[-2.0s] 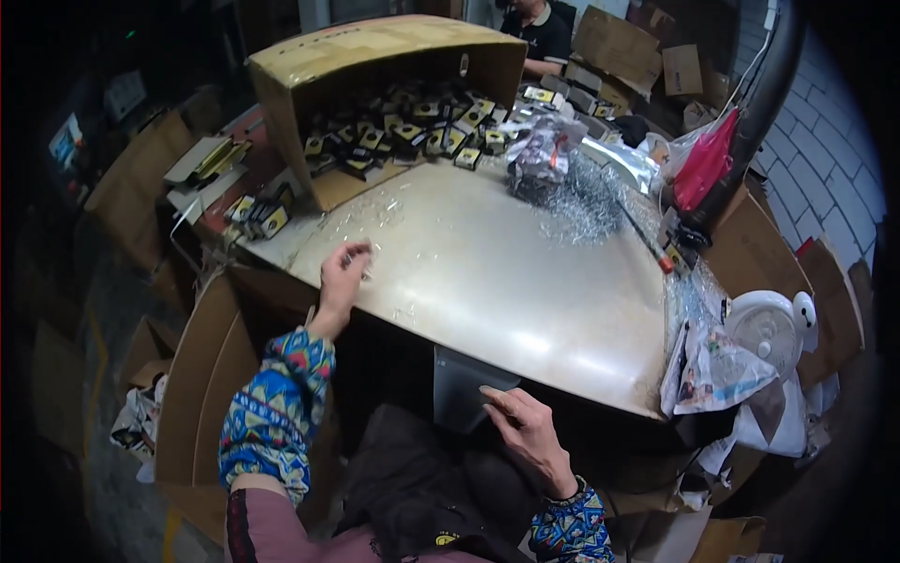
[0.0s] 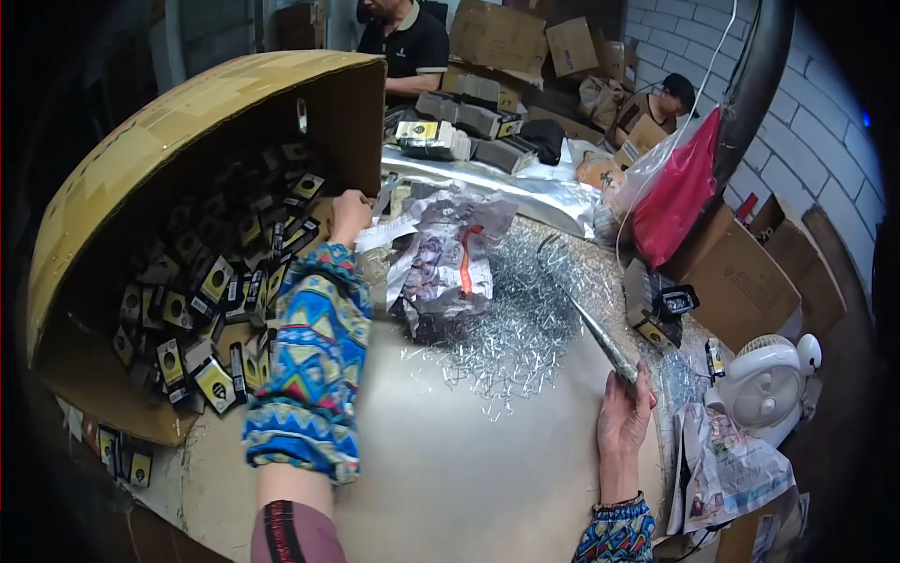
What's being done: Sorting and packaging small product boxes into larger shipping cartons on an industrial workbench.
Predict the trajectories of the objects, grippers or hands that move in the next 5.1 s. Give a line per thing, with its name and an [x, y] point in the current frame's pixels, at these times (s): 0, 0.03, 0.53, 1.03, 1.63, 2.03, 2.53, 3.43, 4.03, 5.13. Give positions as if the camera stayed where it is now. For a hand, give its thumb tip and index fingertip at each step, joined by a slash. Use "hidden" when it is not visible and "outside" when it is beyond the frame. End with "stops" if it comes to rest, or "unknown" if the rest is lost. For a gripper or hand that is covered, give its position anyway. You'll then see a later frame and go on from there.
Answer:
hand rake with red-tipped handle: [605, 342] [610, 343] [589, 349] [602, 343] [687, 482] [702, 554] outside outside hidden hidden
crumpled newspaper: [447, 260] [447, 260] [447, 260] [447, 260] [367, 342] [411, 392] [403, 397] [395, 419] hidden outside
tangled clump of metal hooks: [517, 312] [517, 312] [517, 312] [517, 312] [517, 312] [517, 312] [488, 384] [490, 406] [592, 263] [439, 139]
left hand: [360, 206]/[359, 203] [358, 205]/[358, 203] [358, 204]/[348, 195] [294, 208]/[290, 202] [363, 351]/[369, 308] [408, 392]/[375, 310] [404, 401]/[395, 371] [385, 363]/[402, 346] unknown
right hand: [640, 379]/[642, 368] [642, 378]/[644, 367] [622, 379]/[620, 366] [621, 373]/[619, 359] [701, 398]/[696, 387] [717, 412]/[710, 403] [675, 428]/[674, 413] [677, 402]/[667, 386] [856, 397]/[847, 392] unknown

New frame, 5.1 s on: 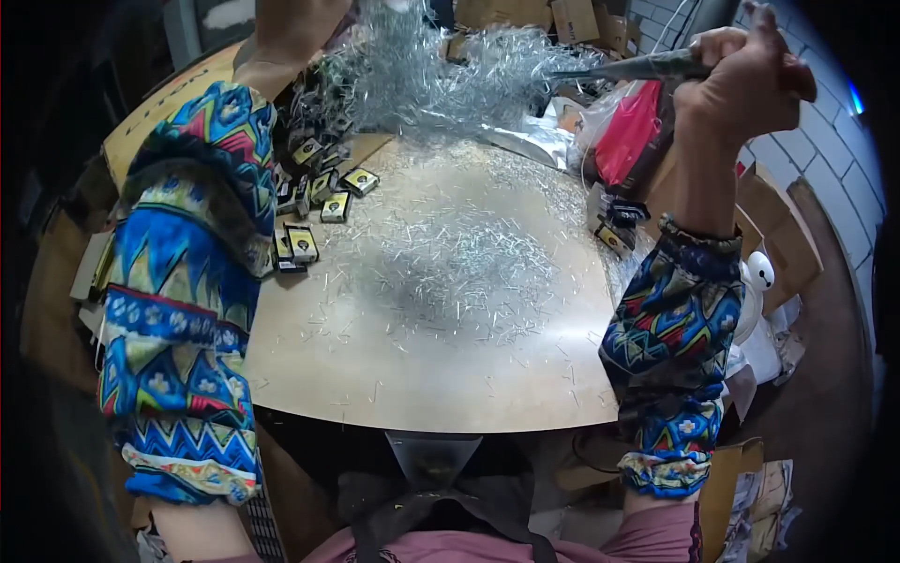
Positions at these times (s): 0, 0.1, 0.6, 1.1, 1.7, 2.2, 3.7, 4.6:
hand rake with red-tipped handle: [661, 66] [658, 72] [644, 95] [593, 175] [579, 255] stops
crumpled newspaper: [368, 8] [264, 18] [418, 19] [409, 167] [415, 150] stops
tangled clump of metal hooks: [436, 77] [450, 82] [472, 119] [483, 177] [492, 186] stops
left hand: outside [357, 10]/outside [422, 34]/outside [431, 172]/[412, 151] [435, 309]/[424, 282] [429, 238]/[422, 237] [366, 274]/[351, 268] [210, 375]/[192, 339]
right hand: [756, 16]/[746, 40] [755, 7]/[746, 19] [705, 32]/[701, 36] [649, 159]/[644, 163] [500, 268]/[510, 250] [546, 237]/[544, 228] [579, 246]/[579, 243] [254, 397]/[239, 366]

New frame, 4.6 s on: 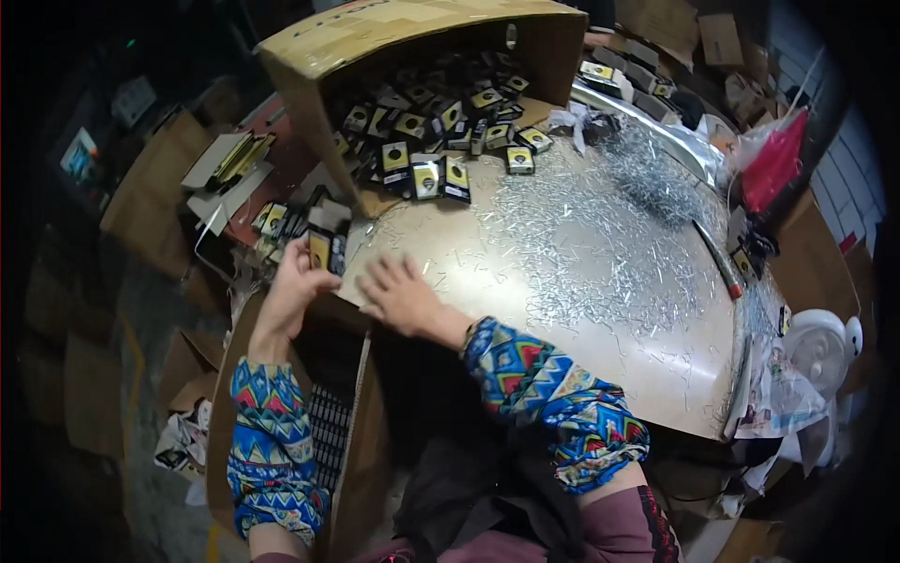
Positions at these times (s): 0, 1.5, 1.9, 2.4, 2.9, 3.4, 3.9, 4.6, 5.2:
small black and yellow box: [326, 246] [503, 469] [505, 471] [487, 466] [526, 432] [535, 423] [561, 417] [545, 418] [559, 425]
left hand: [342, 273]/[329, 235] [507, 449]/[510, 443] [512, 459]/[509, 445] [501, 478]/[488, 444] [546, 447]/[524, 396] [548, 438]/[533, 387] [560, 443]/[563, 395] [556, 436]/[536, 389] [555, 445]/[553, 392]
right hand: [372, 312]/[366, 278] [540, 358]/[558, 327] [575, 428]/[561, 407] [545, 458]/[537, 441] [544, 442]/[552, 404] [558, 426]/[564, 403] [575, 413]/[574, 404] [580, 428]/[583, 406] [585, 424]/[592, 400]

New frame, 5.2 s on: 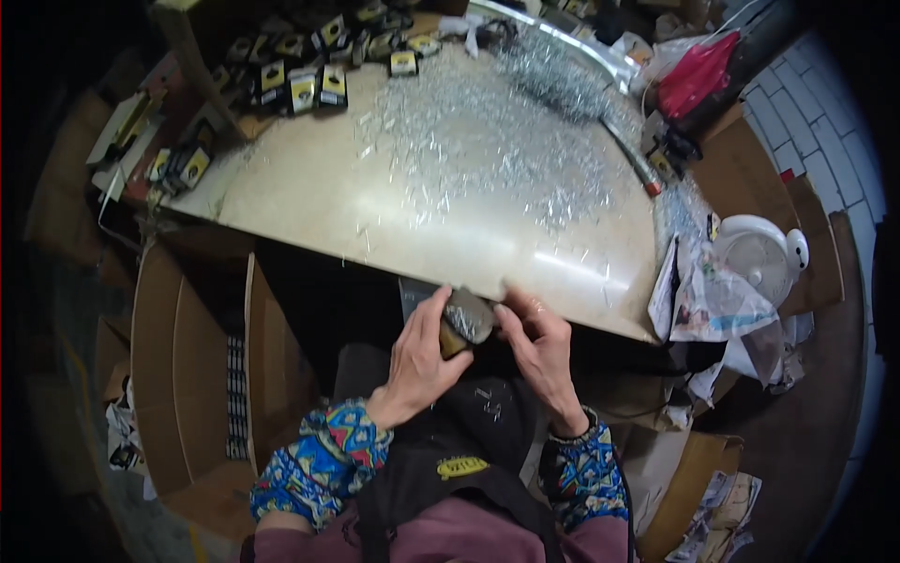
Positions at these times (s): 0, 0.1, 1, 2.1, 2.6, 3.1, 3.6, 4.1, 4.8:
small black and yellow box: [461, 327] [466, 329] [471, 300] [453, 335] [454, 328] [453, 324] [453, 328] [449, 325] [447, 317]
left hand: [464, 351]/[447, 288] [461, 351]/[457, 294] [475, 350]/[442, 272] [465, 349]/[448, 297] [465, 349]/[440, 282] [460, 341]/[440, 291] [459, 347]/[439, 298] [458, 336]/[436, 301] [462, 330]/[440, 296]
right hand: [490, 322]/[494, 294] [493, 321]/[489, 299] [511, 285]/[504, 280] [469, 338]/[475, 310] [473, 330]/[472, 310] [467, 324]/[460, 308] [470, 327]/[465, 316] [461, 333]/[462, 318] [457, 335]/[456, 312]

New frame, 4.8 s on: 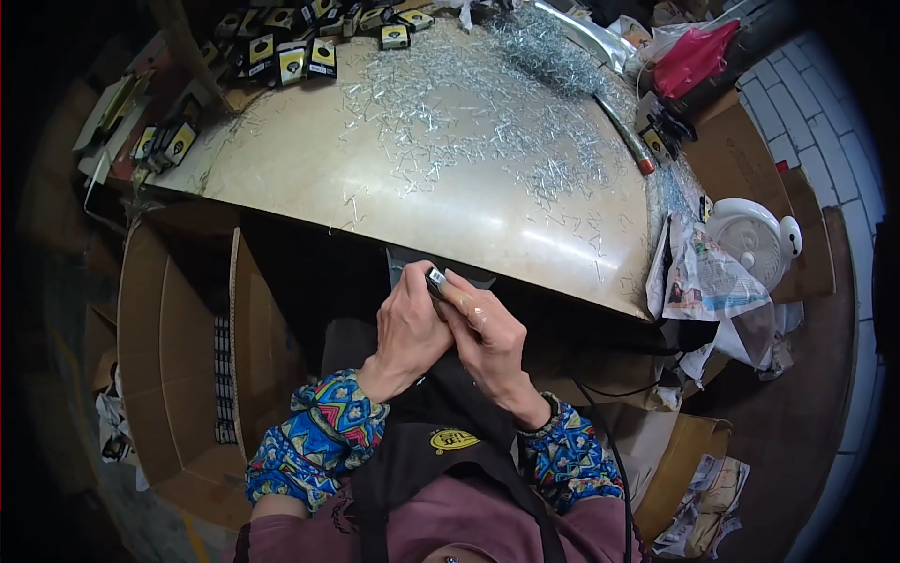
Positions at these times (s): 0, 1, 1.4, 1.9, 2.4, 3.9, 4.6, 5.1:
small black and yellow box: [437, 289] [473, 238] [443, 245] hidden hidden hidden hidden hidden
small black and yellow box: [323, 56] [323, 56] [323, 56] [323, 56] [348, 50] [412, 365] [400, 359] [412, 338]
left hand: [452, 303]/[430, 268] [450, 271]/[433, 237] [438, 254]/[432, 234] [228, 136]/[208, 110] [334, 68]/[334, 58] [415, 358]/[410, 343] [416, 375]/[397, 344] [435, 353]/[414, 300]
right hand: [447, 307]/[447, 283] [489, 252]/[507, 207] [467, 251]/[476, 212] [517, 235]/[519, 212] [488, 203]/[490, 181] [472, 311]/[448, 288] [422, 362]/[408, 336] [433, 329]/[429, 296]

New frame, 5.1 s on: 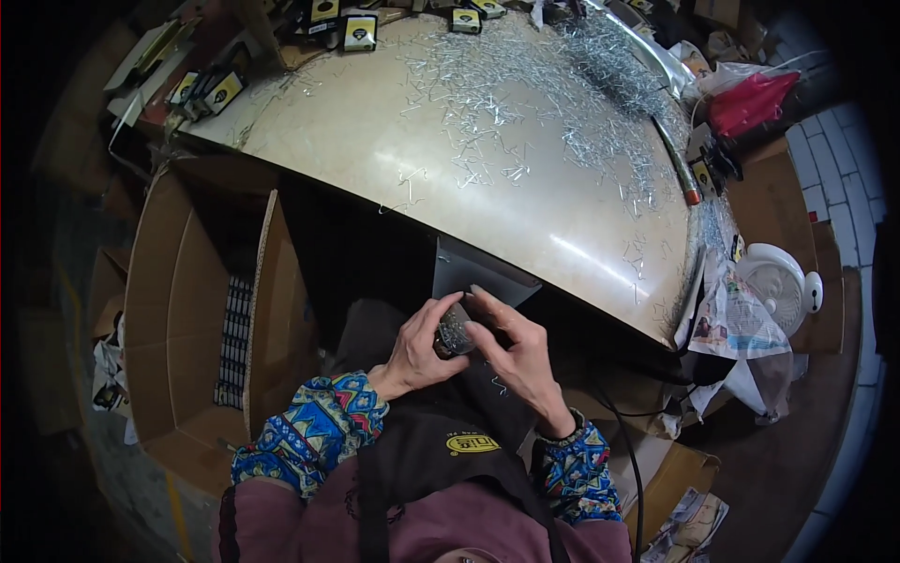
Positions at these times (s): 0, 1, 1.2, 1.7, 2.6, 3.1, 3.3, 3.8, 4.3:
small black and yellow box: [451, 332] [477, 307] [478, 310] [479, 306] [487, 303] [480, 303] [481, 303] [482, 307] [532, 287]
left hand: [466, 349]/[456, 293] [484, 333]/[475, 275] [481, 331]/[476, 273] [486, 326]/[478, 261] [489, 321]/[484, 262] [484, 316]/[468, 267] [480, 320]/[467, 275] [477, 327]/[470, 278] [499, 339]/[472, 249]
right hand: [473, 326]/[474, 292] [494, 302]/[497, 287] [494, 294]/[493, 281] [486, 314]/[489, 287] [496, 302]/[499, 278] [483, 307]/[484, 289] [488, 299]/[488, 282] [492, 296]/[496, 279] [553, 272]/[546, 260]

